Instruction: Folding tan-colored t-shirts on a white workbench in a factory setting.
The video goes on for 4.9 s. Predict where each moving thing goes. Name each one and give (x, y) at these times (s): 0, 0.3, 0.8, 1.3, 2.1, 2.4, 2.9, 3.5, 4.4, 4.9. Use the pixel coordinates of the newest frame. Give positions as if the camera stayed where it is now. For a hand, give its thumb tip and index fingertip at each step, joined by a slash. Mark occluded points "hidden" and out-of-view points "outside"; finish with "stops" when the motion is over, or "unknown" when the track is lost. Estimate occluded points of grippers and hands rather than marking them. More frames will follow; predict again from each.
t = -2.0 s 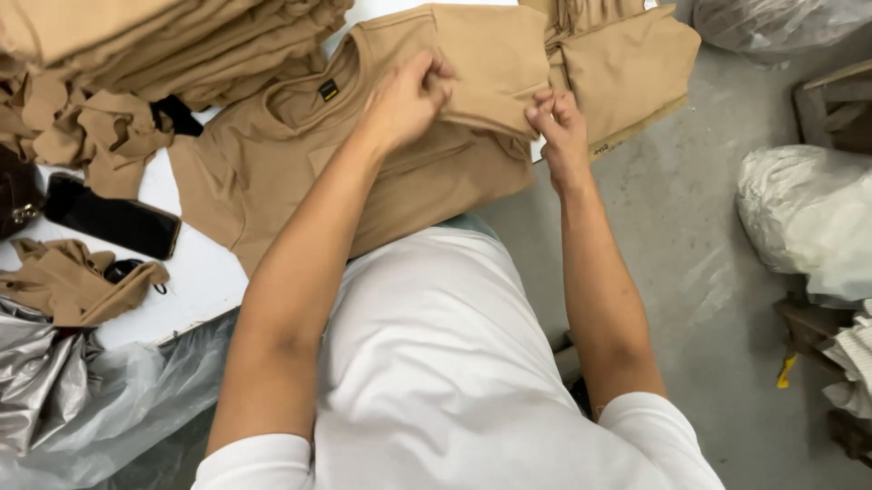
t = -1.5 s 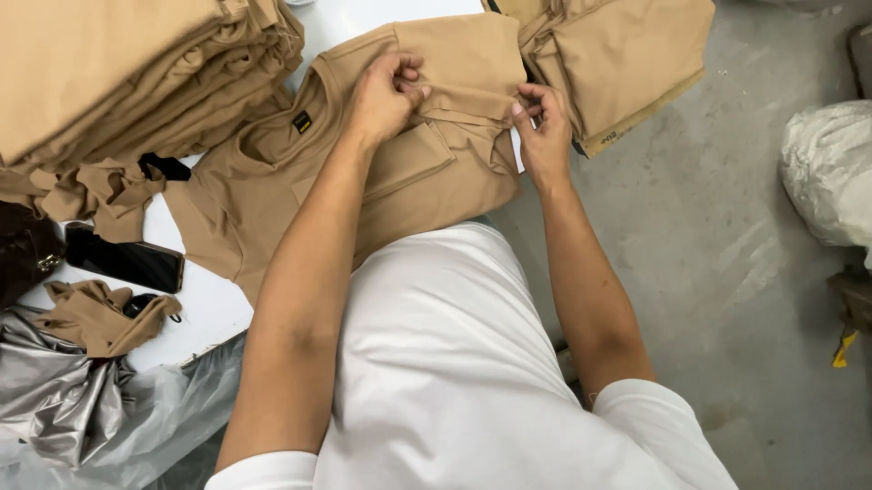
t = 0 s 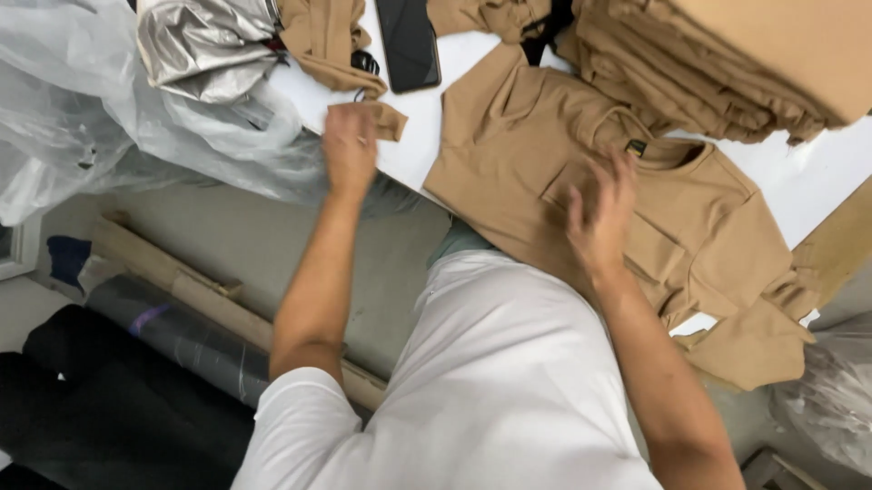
tan fabric cuff band: (381, 122) (359, 95) (336, 107) stops
tan fabric cuff band: hidden hidden outside (589, 139) (567, 249) (574, 272) (586, 290) (591, 289) (657, 320) (654, 331)
left hand: (368, 119)/(364, 112) (369, 108)/(357, 94) outside (559, 92)/(572, 95) (554, 212)/(568, 195) (565, 224)/(579, 214) (577, 243)/(590, 237) (576, 254)/(581, 246) (598, 283)/(614, 271) (625, 333)/(633, 326)
right hand: (571, 185)/(588, 159) (592, 229)/(615, 205) (654, 278)/(663, 268) (607, 266)/(603, 219) (563, 293)/(567, 282) (564, 322)/(570, 313) (584, 332)/(588, 323) (596, 323)/(598, 319) (662, 339)/(684, 324) (657, 338)/(677, 312)

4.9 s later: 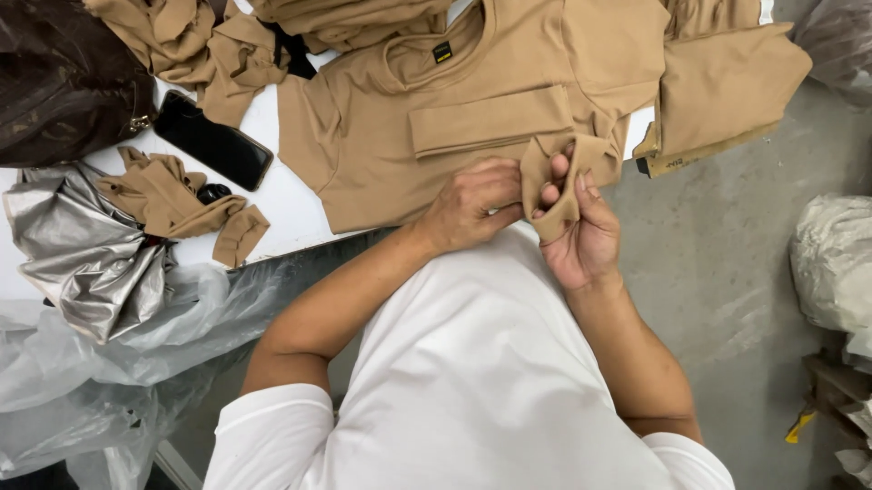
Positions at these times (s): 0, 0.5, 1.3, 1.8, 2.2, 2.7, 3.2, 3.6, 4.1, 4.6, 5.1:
tan fabric cuff band: (561, 184) (570, 181) (614, 180) (570, 163) (558, 168) (580, 125) (592, 73) (588, 79) (600, 78) (598, 76) (591, 79)
left hand: (534, 209)/(534, 198) (554, 194)/(562, 183) (587, 236)/(583, 233) (528, 173)/(523, 170) (532, 193)/(539, 155) (556, 139)/(555, 113) (554, 69)/(556, 44) (547, 61)/(547, 45) (556, 61)/(557, 49) (580, 110)/(605, 76) (268, 66)/(268, 61)
right hand: (579, 184)/(571, 149) (582, 182)/(570, 145) (641, 133)/(641, 141) (635, 150)/(624, 116) (591, 164)/(593, 130) (617, 122)/(622, 109) (647, 74)/(645, 82) (642, 69)/(645, 93) (655, 85)/(665, 75) (651, 83)/(658, 82) (630, 76)/(655, 60)

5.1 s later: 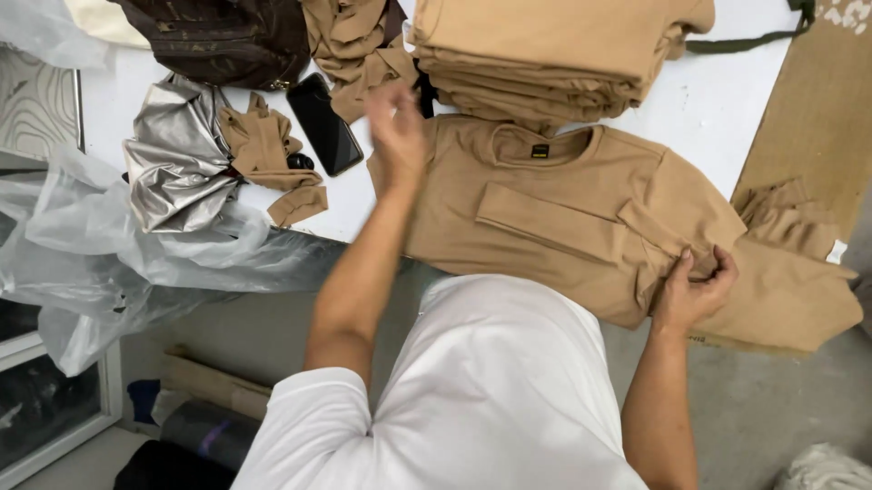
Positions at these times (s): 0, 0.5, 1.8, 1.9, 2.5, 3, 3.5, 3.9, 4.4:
tan fabric cuff band: hidden (325, 29) (540, 267) (543, 264) (547, 269) (588, 268) (574, 266) (580, 280) (560, 263)
left hand: (410, 99)/(412, 95) (324, 41)/(323, 36) (528, 241)/(544, 219) (525, 239)/(543, 218) (520, 245)/(533, 224) (558, 272)/(552, 259) (571, 270)/(570, 262) (562, 290)/(566, 267) (528, 234)/(539, 219)
right hand: (692, 251)/(719, 249) (691, 247)/(719, 249) (556, 288)/(558, 250) (552, 286)/(564, 259) (590, 274)/(594, 262) (614, 274)/(618, 267) (569, 277)/(581, 263) (619, 286)/(619, 275) (593, 306)/(599, 281)

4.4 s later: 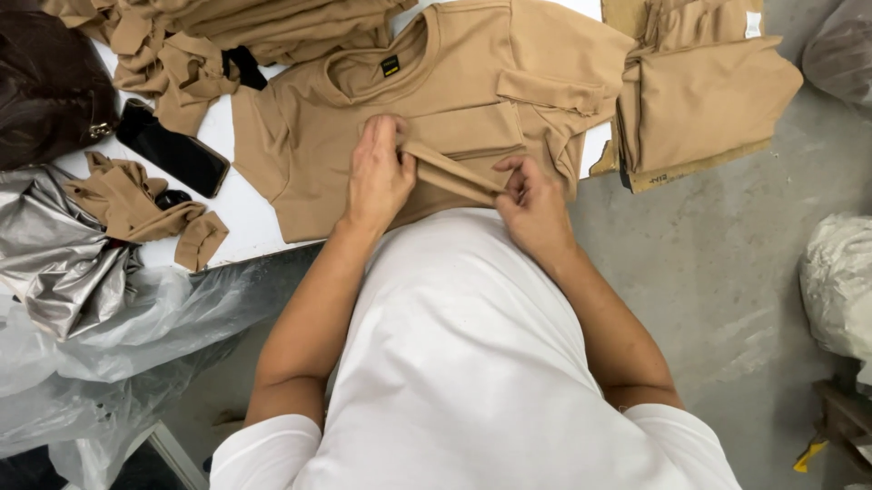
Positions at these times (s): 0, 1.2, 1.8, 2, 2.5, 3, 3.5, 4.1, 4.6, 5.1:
tan fabric cuff band: (549, 93) (549, 93) (549, 93) (549, 93) (549, 93) (549, 93) (549, 93) (549, 101) (514, 130) (515, 130)
tan fabric cuff band: (454, 170) (460, 184) (495, 159) (490, 169) (484, 187) (545, 95) (550, 94) (551, 94) (510, 136) (511, 135)
left hand: (408, 157)/(406, 135) (445, 164)/(446, 174) (430, 143)/(431, 152) (435, 158)/(431, 155) (443, 164)/(444, 141) (497, 95)/(510, 72) (493, 88)/(507, 68) (496, 88)/(506, 75) (448, 145)/(471, 123) (472, 121)/(457, 121)
right hand: (509, 195)/(502, 168) (494, 176)/(452, 138) (566, 151)/(548, 150) (539, 194)/(536, 178) (544, 198)/(537, 201) (586, 116)/(592, 96) (592, 116)/(621, 88) (588, 116)/(595, 93) (556, 176)/(553, 146) (551, 160)/(553, 155)

